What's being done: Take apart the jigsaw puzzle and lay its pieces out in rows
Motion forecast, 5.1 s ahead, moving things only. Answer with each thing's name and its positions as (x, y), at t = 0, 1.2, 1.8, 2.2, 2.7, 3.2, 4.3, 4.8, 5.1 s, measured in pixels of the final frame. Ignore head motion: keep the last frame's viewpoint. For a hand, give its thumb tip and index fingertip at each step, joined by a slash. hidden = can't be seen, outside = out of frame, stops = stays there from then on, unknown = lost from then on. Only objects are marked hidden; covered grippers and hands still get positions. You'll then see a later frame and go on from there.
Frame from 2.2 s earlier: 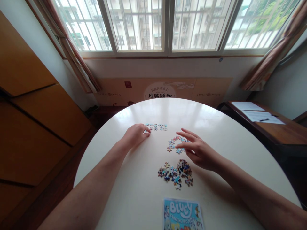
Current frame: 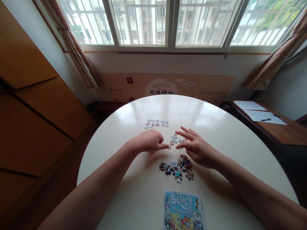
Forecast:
dark multicolored puzzle piece: hidden (158, 137) (158, 132) (157, 132) (156, 129) stops
pale multicolored puzzle piece: hidden hidden hidden hidden hidden hidden (163, 165) (162, 156) (164, 151)
left hand: (168, 148)/(156, 150) (153, 136)/(152, 137) (158, 134)/(159, 134) (153, 135)/(154, 131) (155, 144)/(157, 130) (155, 141)/(158, 129) (164, 163)/(154, 156) (161, 158)/(152, 154) (164, 152)/(153, 154)

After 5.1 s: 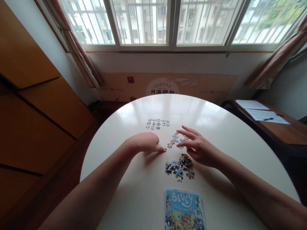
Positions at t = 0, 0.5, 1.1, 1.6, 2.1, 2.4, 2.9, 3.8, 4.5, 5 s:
pale patterned puzzle piece: hidden hidden (168, 164) (166, 151) (165, 147) (164, 136) (164, 133) (163, 127) stops
left hand: (165, 151)/(154, 152) (165, 150)/(155, 151) (168, 165)/(158, 158) (164, 151)/(155, 152) (162, 149)/(164, 148) (162, 135)/(166, 136) (161, 147)/(165, 135) (156, 139)/(162, 129) (156, 139)/(162, 128) (169, 142)/(164, 145)
right hand: (190, 147)/(178, 149) (183, 149)/(173, 147) (187, 161)/(173, 162) (188, 162)/(175, 164) (191, 148)/(178, 150) (193, 146)/(179, 149) unknown

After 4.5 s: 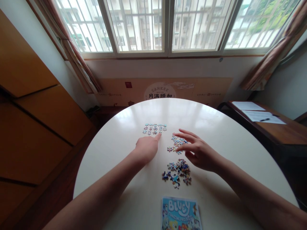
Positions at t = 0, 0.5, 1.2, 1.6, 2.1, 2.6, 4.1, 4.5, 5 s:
dark purple puzzle piece: hidden (165, 176) (164, 174) (162, 161) (172, 153) stops
dark blue puzzle piece: hidden hidden hidden (165, 174) (165, 173) (162, 158) (164, 133) stops
left hand: (153, 145)/(159, 133) (166, 148)/(161, 151) (162, 175)/(165, 174) (161, 159)/(161, 159) (166, 172)/(160, 166) (158, 158)/(161, 158) (159, 143)/(163, 134) stops

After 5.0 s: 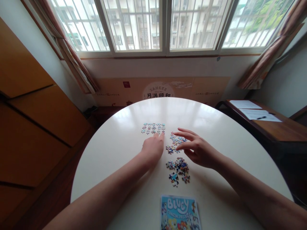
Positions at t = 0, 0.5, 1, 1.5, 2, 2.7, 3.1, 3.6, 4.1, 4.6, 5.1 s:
blue patterned puzzle piece: (169, 165) (169, 165) (168, 162) (161, 142) (163, 140) stops
left hand: (159, 141)/(162, 133) (170, 159)/(171, 159) (165, 161)/(168, 164) (160, 137)/(160, 139) (163, 140)/(164, 140) (162, 135)/(163, 136) (162, 136)/(162, 136) (159, 138)/(163, 141) (159, 138)/(162, 140) (161, 137)/(163, 138) (167, 144)/(167, 145)

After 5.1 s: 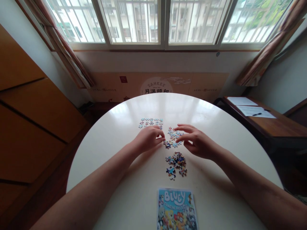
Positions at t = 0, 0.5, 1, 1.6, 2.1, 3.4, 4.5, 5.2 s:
gray-blue puzzle piece: hidden (171, 157) (167, 152) (165, 152) (163, 152) (160, 151) (160, 148) (151, 143)
navy and white puzzle piece: hidden hidden hidden hidden hidden (171, 172) (162, 154) (162, 154)
left hand: (165, 139)/(165, 141) (169, 159)/(172, 158) (164, 152)/(164, 152) (154, 160)/(154, 159) (163, 153)/(152, 154) (161, 148)/(151, 151) (158, 150)/(162, 150) (150, 143)/(154, 142)
right hand: (186, 140)/(177, 144) (181, 154)/(177, 156) (182, 147)/(177, 148) (175, 164)/(174, 167) (178, 159)/(174, 159) (185, 165)/(173, 172) (184, 140)/(174, 143) (184, 141)/(175, 144)

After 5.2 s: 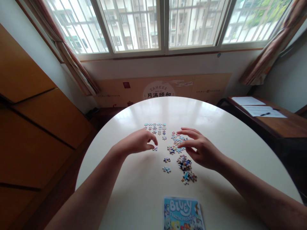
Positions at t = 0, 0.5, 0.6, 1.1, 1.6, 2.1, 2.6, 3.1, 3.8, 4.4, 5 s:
gray-blue puzzle piece: (155, 149) (153, 145) (153, 142) (153, 139) stops
navy and white puzzle piece: (167, 160) (167, 160) (167, 160) (167, 160) (167, 160) (164, 157) (149, 150) (139, 144) (142, 139) (142, 138) (142, 137)
left hand: (154, 149)/(158, 148) (150, 147)/(156, 146) (151, 144)/(155, 143) (150, 140)/(154, 141) (157, 142)/(161, 142) (162, 158)/(168, 159) (148, 150)/(153, 151) (140, 141)/(136, 141) (143, 137)/(134, 141) (143, 138)/(135, 141) unknown
right hand: (189, 146)/(179, 150) (189, 147)/(178, 151) (189, 147)/(178, 151) (188, 147)/(178, 150) (188, 146)/(179, 150) (189, 146)/(179, 149) (189, 146)/(179, 150) (189, 146)/(179, 149) (187, 145)/(179, 149) (201, 131)/(195, 131) (192, 134)/(186, 133)

